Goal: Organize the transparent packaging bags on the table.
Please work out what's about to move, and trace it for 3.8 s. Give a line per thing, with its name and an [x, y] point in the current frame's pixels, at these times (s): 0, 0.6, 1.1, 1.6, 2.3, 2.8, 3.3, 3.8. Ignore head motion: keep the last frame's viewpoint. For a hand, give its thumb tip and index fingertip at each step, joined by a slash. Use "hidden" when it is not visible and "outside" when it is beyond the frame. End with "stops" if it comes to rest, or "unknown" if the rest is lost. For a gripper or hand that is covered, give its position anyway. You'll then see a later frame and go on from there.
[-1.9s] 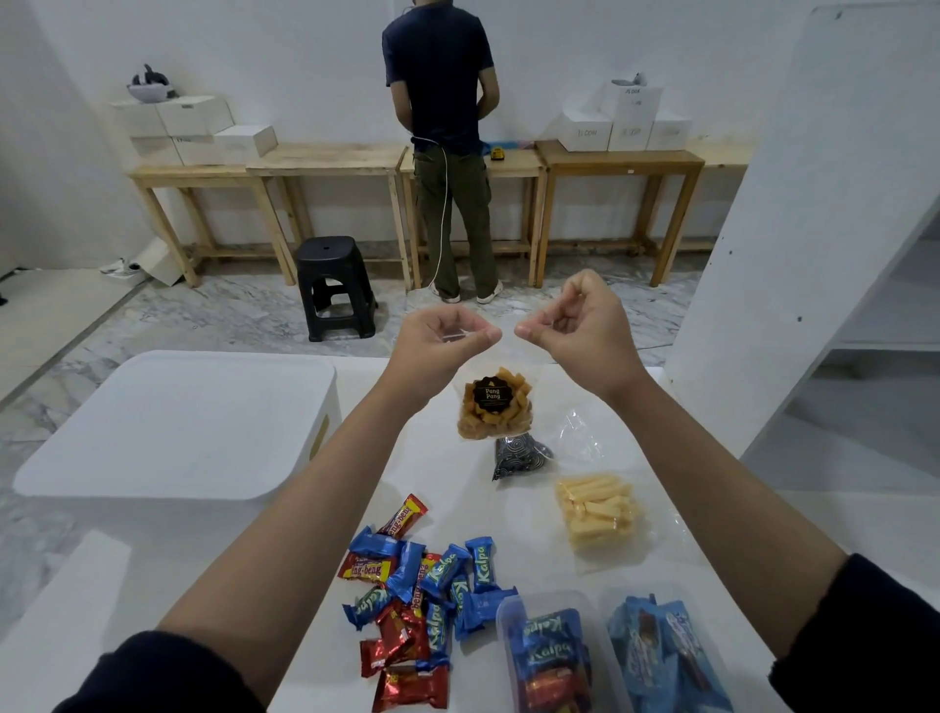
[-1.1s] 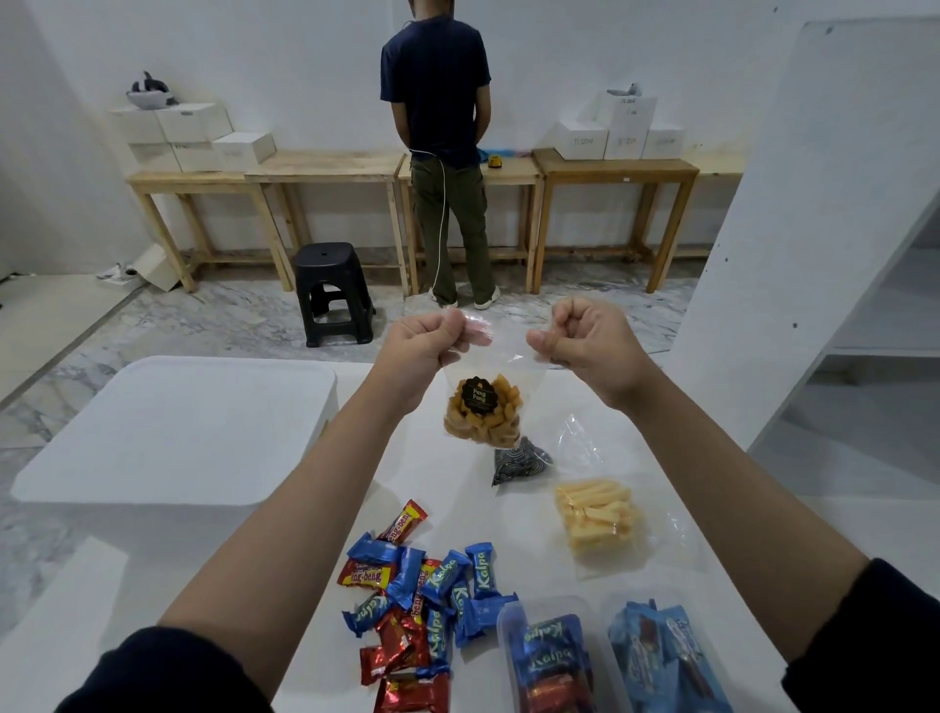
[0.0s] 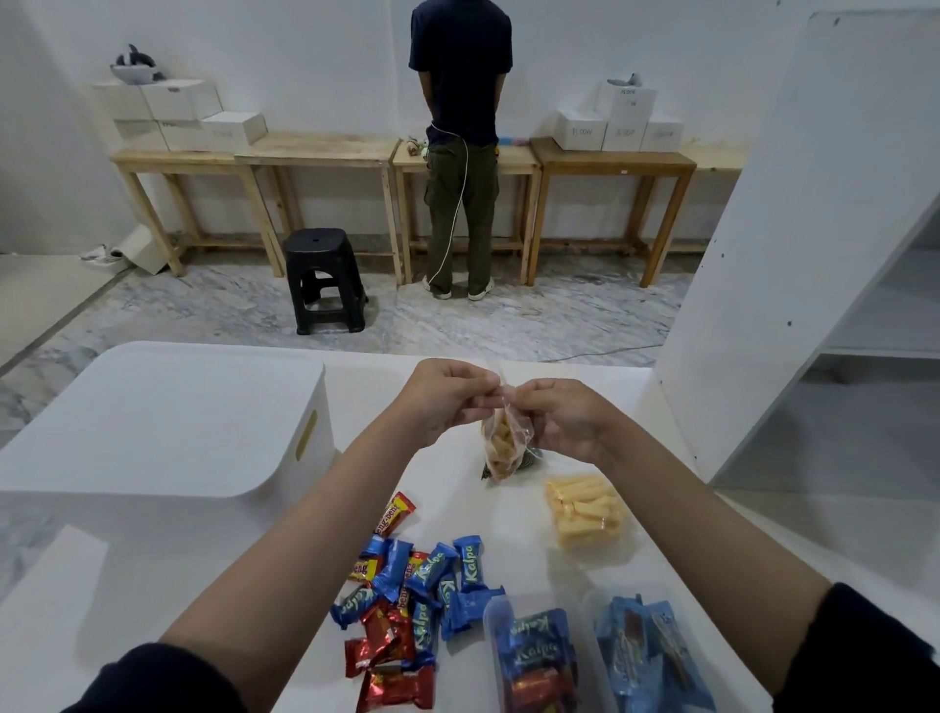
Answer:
clear bag of brown snacks with black label: [504, 438] [500, 435] [497, 445] [502, 466] [505, 477] [502, 493] stops
clear bag of yellow stick snacks: [583, 507] [583, 507] [583, 507] [583, 507] [583, 507] [585, 493] [578, 468] [541, 430]
left hand: [495, 384]/[500, 386] [492, 405]/[490, 398] [496, 417]/[473, 382] [509, 475]/[484, 468] [510, 478]/[470, 452] [590, 454]/[572, 429] [596, 396]/[597, 403] [552, 364]/[550, 365]
right hand: [501, 396]/[515, 404] [517, 410]/[517, 411] [527, 384]/[525, 388] [533, 428]/[529, 419] [647, 498]/[667, 508] [636, 473]/[646, 462] [627, 417]/[633, 404] [572, 372]/[576, 359]

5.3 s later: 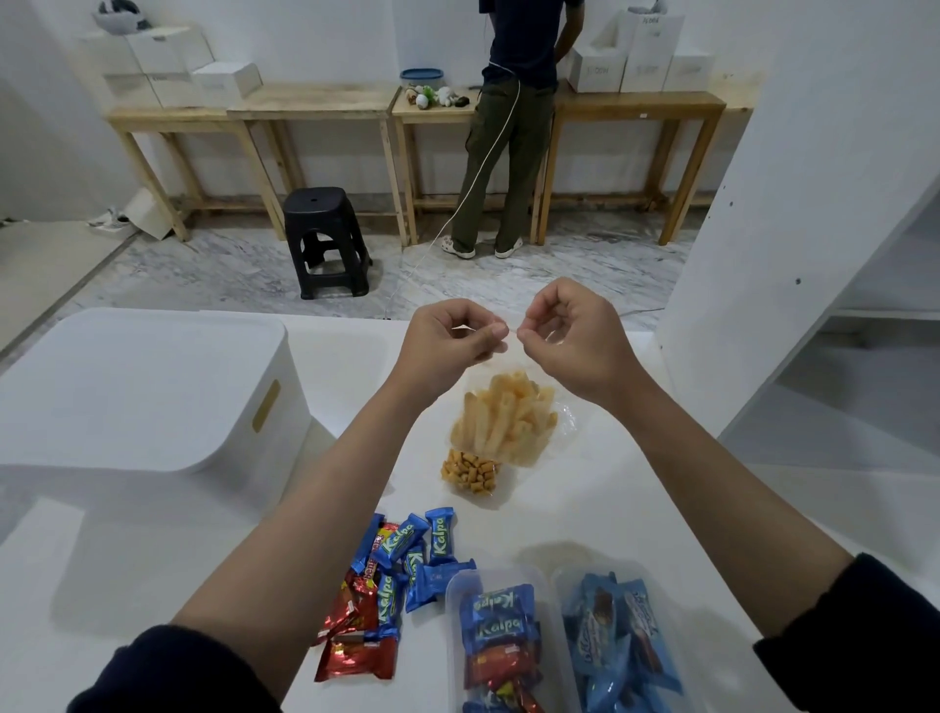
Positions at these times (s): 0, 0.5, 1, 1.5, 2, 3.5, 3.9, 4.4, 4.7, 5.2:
clear bag of yellow stick snacks: [504, 413] [488, 426] [498, 414] [486, 403] [485, 408] [503, 388] [518, 379] [518, 372] [546, 393] [548, 402]
left hand: [504, 330]/[498, 332] [495, 317]/[495, 325] [506, 320]/[499, 331] [490, 314]/[482, 329] [505, 326]/[502, 330] [472, 302]/[469, 303] [478, 306]/[479, 309] [479, 311]/[477, 310] [489, 334]/[478, 311] [522, 329]/[514, 330]
right hand: [523, 332]/[531, 320] [509, 335]/[524, 306] [519, 324]/[524, 306] [514, 335]/[525, 312] [513, 333]/[537, 306] [539, 303]/[534, 307] [549, 294]/[541, 292] [545, 291]/[538, 297] [544, 301]/[542, 318] [539, 311]/[543, 320]

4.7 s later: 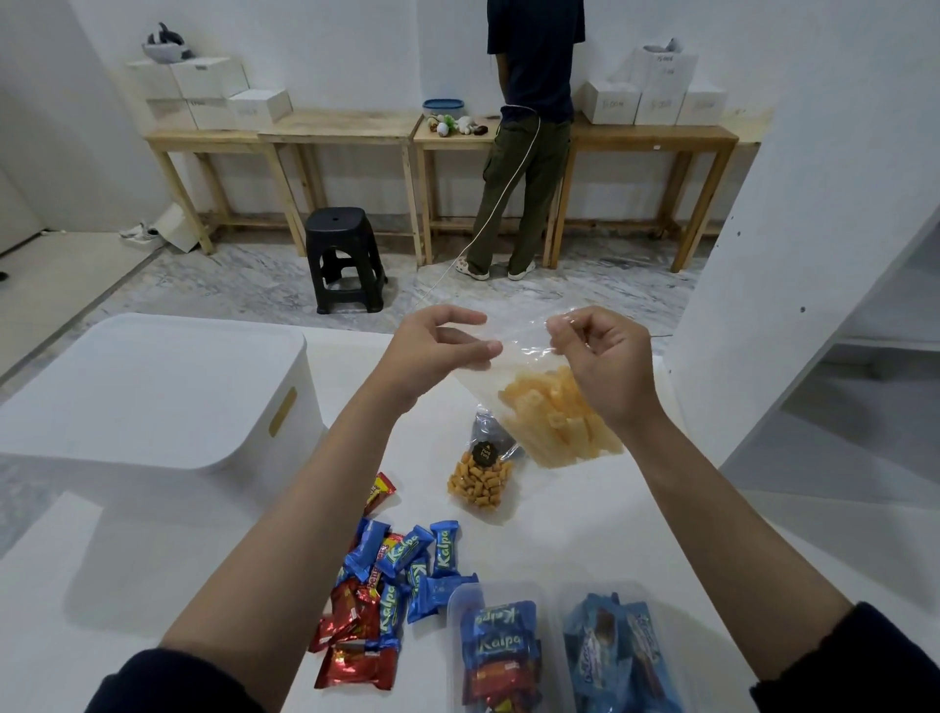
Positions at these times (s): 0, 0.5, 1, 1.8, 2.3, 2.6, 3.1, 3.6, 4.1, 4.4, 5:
clear bag of yellow stick snacks: [552, 407] [554, 416] [545, 423] [535, 427] [537, 427] [535, 436] [521, 433] [513, 435] [496, 431] [499, 447] [506, 459]
left hand: [500, 348]/[489, 327] [531, 344]/[523, 345] [541, 339]/[532, 350] [488, 378]/[504, 358] [484, 377]/[485, 336] [498, 378]/[491, 323] [520, 368]/[503, 321] [494, 354]/[491, 321] [472, 364]/[473, 362] [497, 346]/[485, 346] [526, 404]/[524, 396]
right hand: [553, 318]/[551, 335] [548, 328]/[551, 336] [547, 331]/[547, 348] [549, 347]/[534, 356] [565, 338]/[551, 348] [543, 357]/[550, 354] [531, 361]/[541, 365] [544, 346]/[545, 356] [559, 370]/[557, 370] [539, 386]/[550, 395] [540, 407]/[553, 414]

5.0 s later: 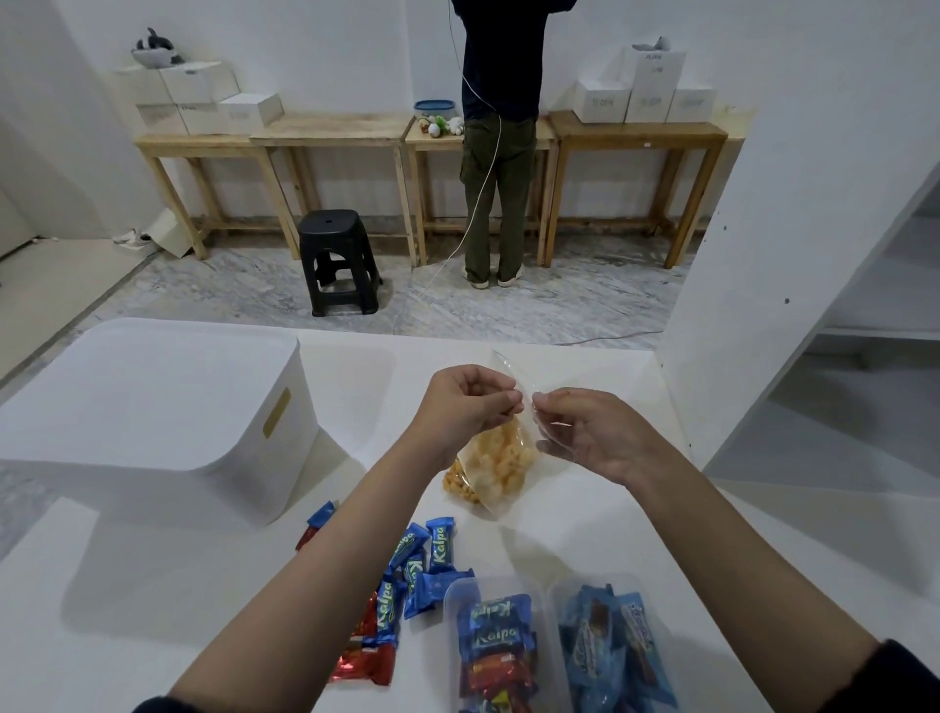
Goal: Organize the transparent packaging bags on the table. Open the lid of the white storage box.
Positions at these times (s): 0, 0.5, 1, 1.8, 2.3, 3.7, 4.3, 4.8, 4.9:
clear bag of yellow stick snacks: [496, 453] [530, 422] [534, 476] [531, 471] [524, 479] stops
white storage box lid: [144, 391] [144, 391] [144, 391] [144, 391] [144, 391] [144, 391] [154, 371] [159, 380] [164, 376]
left hand: [516, 399]/[514, 391] [523, 420]/[491, 376] [529, 447]/[501, 448] [527, 458]/[494, 448] [457, 405]/[427, 388] [10, 411]/[16, 416] outside/[1, 410] stops
right hand: [529, 401]/[542, 408] [564, 377]/[556, 380] [555, 432]/[569, 430] [536, 441]/[557, 426] [500, 406]/[522, 387] [219, 401]/[278, 395] [197, 391]/[245, 386] [246, 384]/[227, 413] [242, 388]/[225, 416]

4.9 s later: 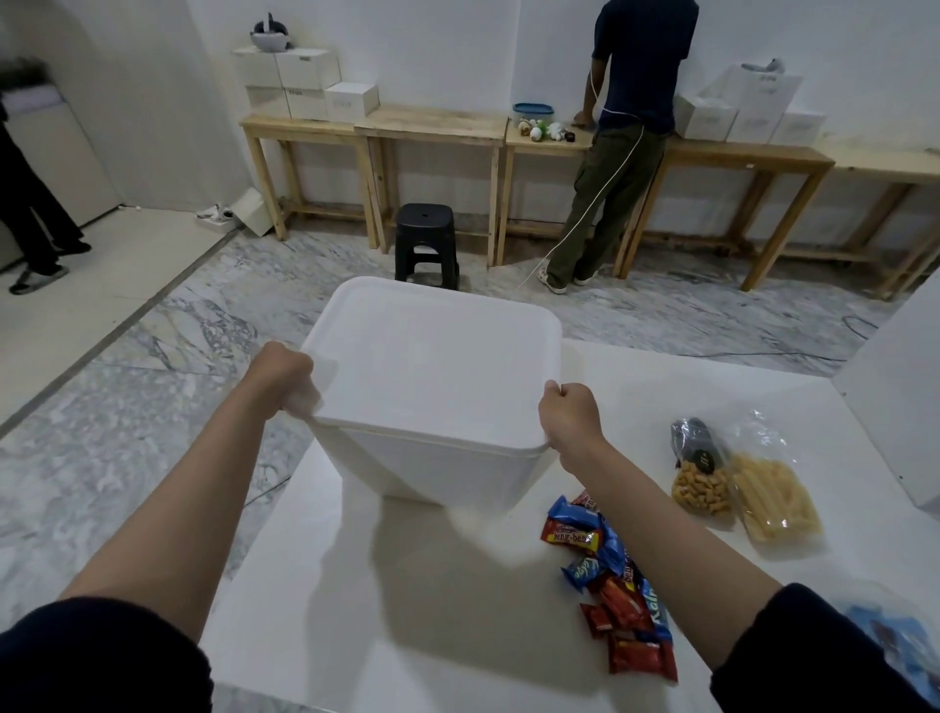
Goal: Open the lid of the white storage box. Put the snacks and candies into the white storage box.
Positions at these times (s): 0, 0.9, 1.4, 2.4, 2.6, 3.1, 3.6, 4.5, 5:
clear bag of brown snacks with black label: [702, 482] [702, 482] [702, 482] [702, 482] [702, 482] [702, 482] [698, 482] [702, 453] [701, 461]
clear bag of yellow stick snacks: [773, 492] [773, 492] [773, 492] [773, 492] [773, 492] [773, 492] [745, 498] [754, 473] [741, 477]
small clear bag of dark snacks: [692, 438] [692, 438] [692, 438] [692, 438] [692, 438] [692, 438] [692, 438] [692, 438] [715, 432]
white storage box lid: [433, 360] [408, 563] [393, 636] [389, 568] stops
left hand: [297, 376]/[298, 377] [195, 615]/[216, 584] [268, 675]/[248, 696] [404, 620]/[395, 587] [538, 581]/[532, 566] [725, 476]/[684, 432] [697, 463]/[667, 437] [701, 430]/[706, 424] [736, 438]/[718, 433]
right hand: [555, 382]/[547, 407] [581, 648]/[599, 574] [504, 698]/[532, 640] [531, 629]/[540, 595] [634, 578]/[634, 555] [799, 474]/[805, 456] [767, 460]/[780, 462] [797, 457]/[790, 463] [787, 452]/[765, 466]

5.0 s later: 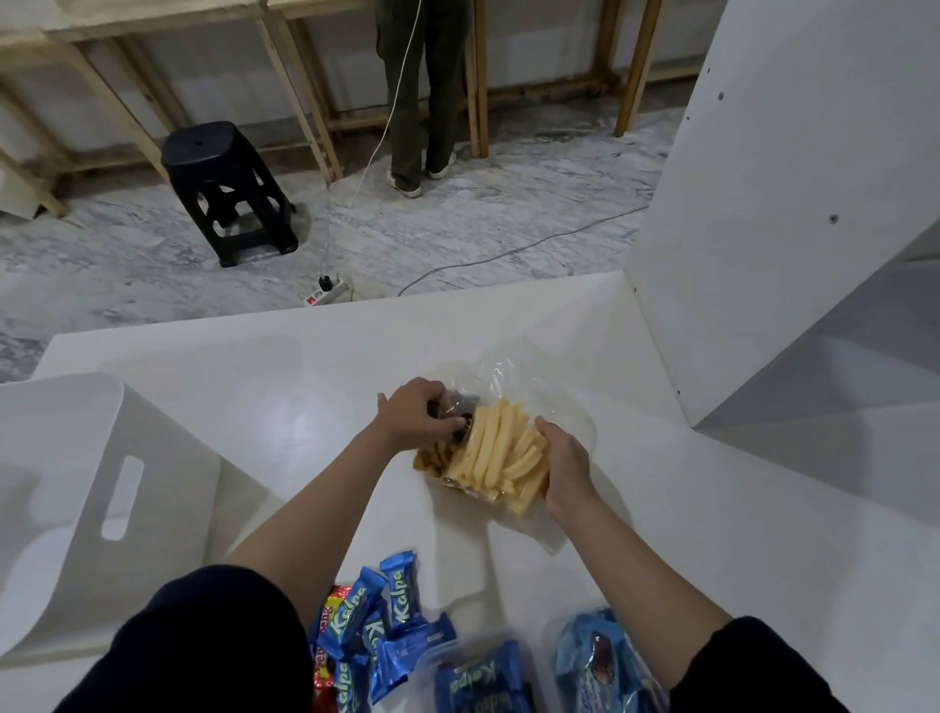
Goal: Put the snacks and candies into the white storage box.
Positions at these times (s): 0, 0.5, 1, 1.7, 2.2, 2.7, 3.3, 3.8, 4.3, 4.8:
clear bag of brown snacks with black label: [439, 453] [418, 506] [327, 513] hidden hidden hidden hidden [47, 543] outside hidden
clear bag of yellow stick snacks: [501, 448] [470, 479] [392, 488] outside outside outside [31, 503] [11, 501] outside outside
small clear bag of dark snacks: [457, 407] [409, 477] hidden hidden hidden hidden hidden [139, 539] [108, 557] hidden
left hand: [464, 421]/[443, 419] [434, 449]/[426, 449] [352, 426]/[340, 462] outside outside outside/[9, 509] [44, 522]/[50, 464] [66, 543]/[59, 450] [39, 547]/[29, 480] outside
right hand: [529, 419]/[523, 430] [490, 445]/[488, 447] [410, 438]/[426, 421] outside outside [19, 492]/[65, 482] outside/[96, 473] outside/[70, 502] outside [9, 555]/[59, 533]

